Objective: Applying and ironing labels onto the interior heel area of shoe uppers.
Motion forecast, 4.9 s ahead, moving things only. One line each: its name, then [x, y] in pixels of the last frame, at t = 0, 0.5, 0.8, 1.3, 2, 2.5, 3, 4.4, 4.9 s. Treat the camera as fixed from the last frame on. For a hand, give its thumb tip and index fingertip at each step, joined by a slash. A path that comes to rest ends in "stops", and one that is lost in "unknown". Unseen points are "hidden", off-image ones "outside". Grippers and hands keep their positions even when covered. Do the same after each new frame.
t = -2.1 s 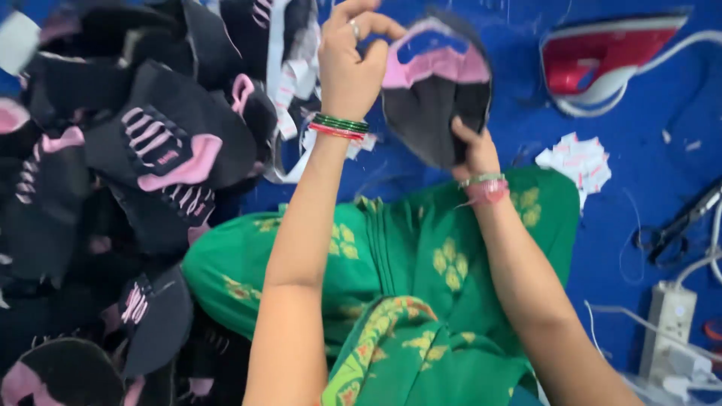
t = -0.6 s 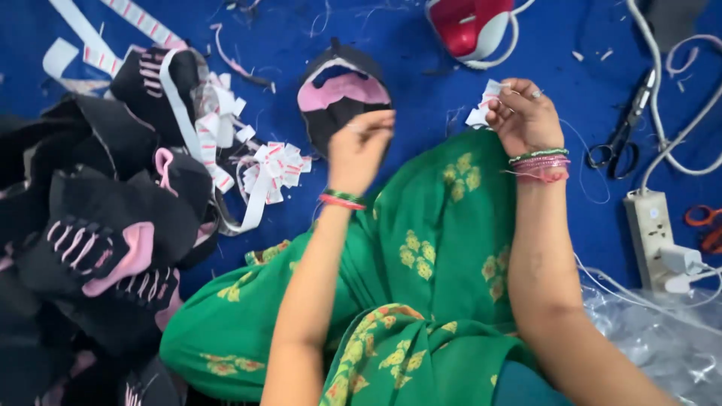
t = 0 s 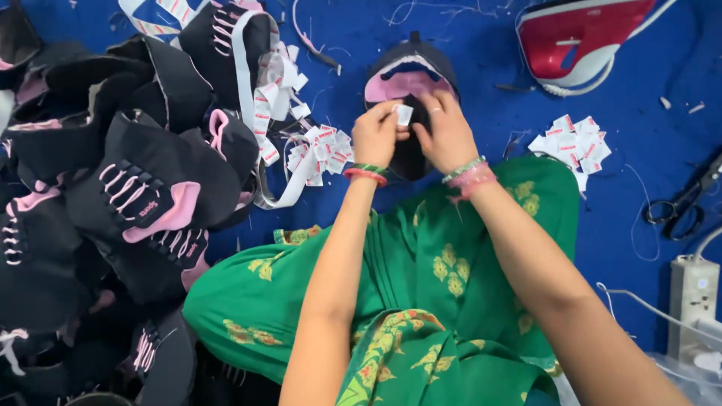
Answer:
red and white electric iron: [578, 43] [578, 43] [578, 43] [578, 43] [578, 43] [578, 43] [562, 23] [441, 86] [436, 90]
black shoe upper with pink lining: [411, 104] [419, 98] [419, 92] [420, 76] [421, 75] [411, 80] [407, 73] [405, 60] [407, 65]
small white label: [404, 115] [419, 79] [419, 73] [415, 54] [411, 59] [399, 56] stops
left hand: [390, 107]/[396, 101] [411, 69]/[415, 65] [413, 90]/[414, 76] [408, 90]/[411, 57] [407, 93]/[404, 61] [403, 95]/[403, 64] [400, 84]/[402, 56] [396, 85]/[385, 55] [400, 99]/[379, 55]
right hand: [417, 128]/[421, 107] [427, 122]/[429, 98] [427, 118]/[419, 84] [424, 101]/[419, 61] [421, 101]/[417, 62] [458, 108]/[466, 90] [563, 39]/[593, 26] [426, 71]/[437, 38] [416, 73]/[424, 37]

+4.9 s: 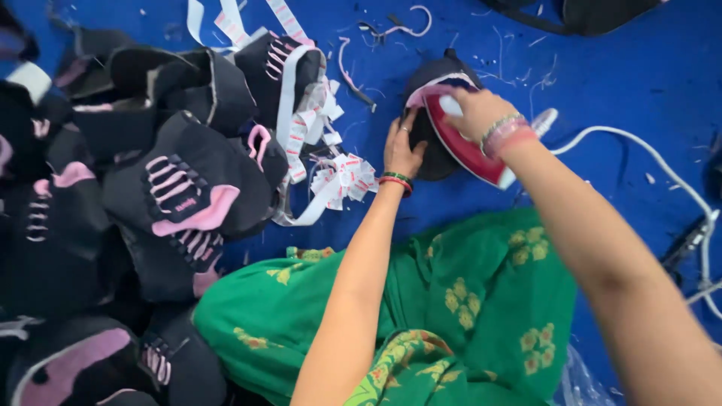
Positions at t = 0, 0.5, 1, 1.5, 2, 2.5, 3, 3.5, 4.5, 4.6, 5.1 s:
red and white electric iron: [467, 135] [486, 141] [468, 122] [473, 124] [488, 121] [576, 115] [622, 127] [625, 127] [583, 122] stops
black shoe upper with pink lining: [438, 115] [439, 113] [442, 112] [449, 110] [451, 107] [448, 127] hidden hidden hidden hidden hidden
small white label: [437, 105] [437, 105] hidden hidden hidden [449, 114] hidden hidden hidden hidden hidden
black shoe upper with pink lining: [273, 72] [273, 72] [273, 72] [273, 72] [273, 72] [273, 72] [273, 72] [306, 73] [435, 136] [429, 138] [434, 142]
left hand: [424, 144]/[413, 105] [422, 144]/[412, 104] [423, 142]/[414, 100] [430, 145]/[421, 104] [428, 138]/[436, 104] [431, 120]/[435, 99] [320, 16]/outside [295, 60]/[238, 37] [391, 143]/[397, 131] [404, 164]/[400, 136] [355, 154]/[368, 147]
right hand: [445, 122]/[454, 95] [461, 132]/[473, 106] [444, 99]/[460, 83] [451, 105]/[467, 85] [456, 105]/[477, 79] [564, 101]/[601, 100] [610, 141]/[640, 132] [601, 164]/[627, 153] [452, 164]/[452, 134] [452, 162]/[452, 134] [432, 181]/[445, 134]

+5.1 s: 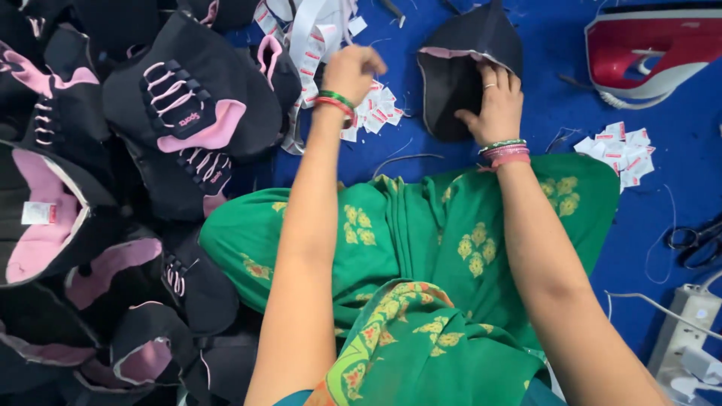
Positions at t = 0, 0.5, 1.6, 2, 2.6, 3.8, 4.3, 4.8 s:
red and white electric iron: [650, 54] [650, 54] [650, 54] [650, 54] [650, 54] [676, 88] [573, 117] [541, 92]
black shoe upper with pink lining: [468, 70] [465, 72] [477, 77] [473, 65] [478, 65] [478, 64] [479, 57] [483, 52]
left hand: [374, 76]/[389, 69] [366, 93]/[365, 89] [483, 38]/[486, 39] [454, 68]/[475, 50] [460, 77]/[474, 48] [461, 81]/[479, 47] [460, 77]/[478, 43] [461, 71]/[478, 38]
right hand: [458, 117]/[483, 61] [458, 121]/[485, 58] [465, 120]/[493, 55] [467, 118]/[483, 57] [472, 116]/[484, 49] [620, 121]/[667, 117] [525, 107]/[555, 68] [513, 64]/[541, 39]

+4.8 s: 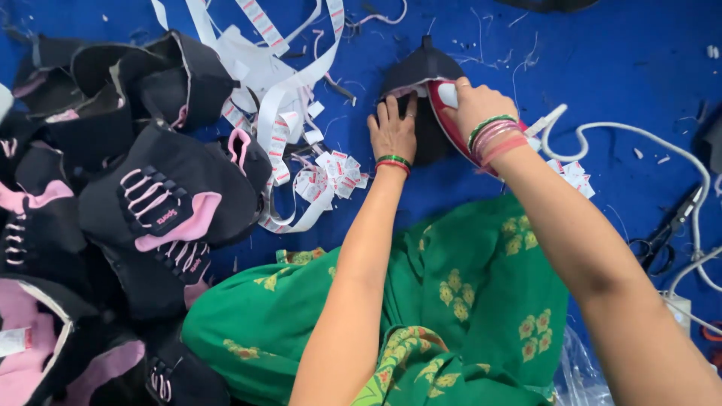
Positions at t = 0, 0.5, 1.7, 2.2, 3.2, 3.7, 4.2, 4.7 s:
red and white electric iron: [467, 124] [464, 122] [442, 121] [440, 122] [444, 122] [559, 73] [566, 100] [572, 111]
black shoe upper with pink lining: [92, 131] [92, 131] [92, 131] [92, 131] [92, 131] [92, 131] [114, 160] [394, 182]
left hand: [405, 119]/[413, 92] [404, 118]/[400, 92] [403, 128]/[389, 91] [396, 129]/[389, 89] [391, 131]/[388, 88] outside [154, 189]/[96, 158] [407, 155]/[428, 116]
right hand: [444, 107]/[462, 85] [444, 110]/[460, 89] [424, 107]/[440, 84] [420, 108]/[437, 89] [424, 116]/[440, 95] [549, 98]/[568, 79] [544, 123]/[568, 93] [446, 203]/[438, 162]

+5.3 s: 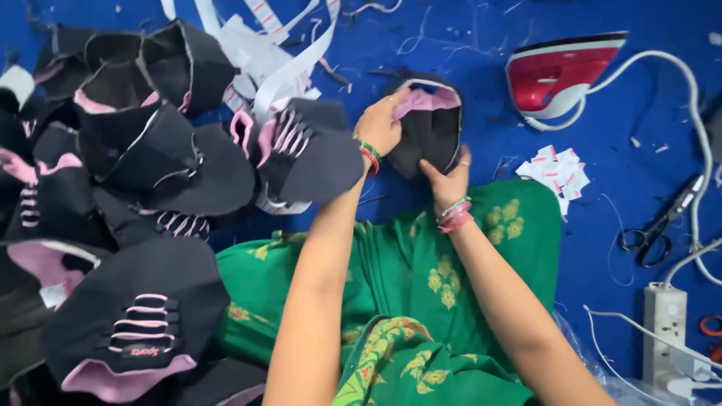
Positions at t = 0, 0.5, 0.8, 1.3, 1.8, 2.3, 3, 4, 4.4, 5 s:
black shoe upper with pink lining: [424, 126] [425, 115] [429, 116] [426, 114] [424, 114] [421, 121] [421, 115] [423, 110] stops
black shoe upper with pink lining: [307, 152] [307, 152] [305, 95] [315, 106] hidden hidden hidden hidden hidden hidden
small white label: hidden hidden hidden hidden hidden [351, 103] [424, 100] [422, 101] [420, 101] [415, 97]
left hand: [393, 115]/[405, 87] [217, 66]/[213, 56] [342, 135]/[354, 127] [268, 81]/[259, 72] [292, 79]/[295, 72] [353, 101]/[352, 100] [420, 95]/[420, 89] [406, 129]/[413, 102] [408, 131]/[413, 101] [405, 125]/[409, 100]
right hand: [429, 159]/[460, 142] [412, 158]/[429, 102] [415, 160]/[429, 101] [412, 160]/[423, 102] [412, 160]/[423, 100] [409, 158]/[437, 99] [410, 158]/[434, 103] [413, 152]/[423, 100] [415, 154]/[421, 102] [426, 149]/[438, 106]

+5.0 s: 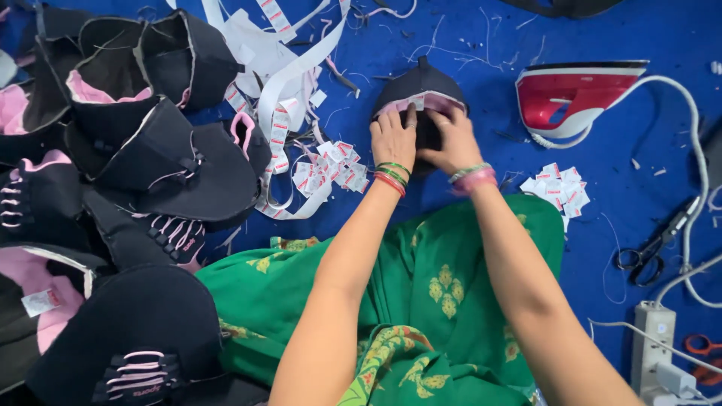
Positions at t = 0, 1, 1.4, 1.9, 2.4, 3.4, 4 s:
red and white electric iron: [571, 100] [466, 126] [476, 131] [476, 131] [477, 142] [472, 131] [461, 124]
right hand: [424, 155]/[439, 113] [439, 126]/[452, 102] [446, 118]/[464, 97] [445, 117]/[466, 95] [454, 128]/[460, 97] [449, 121]/[466, 96] [440, 111]/[454, 85]

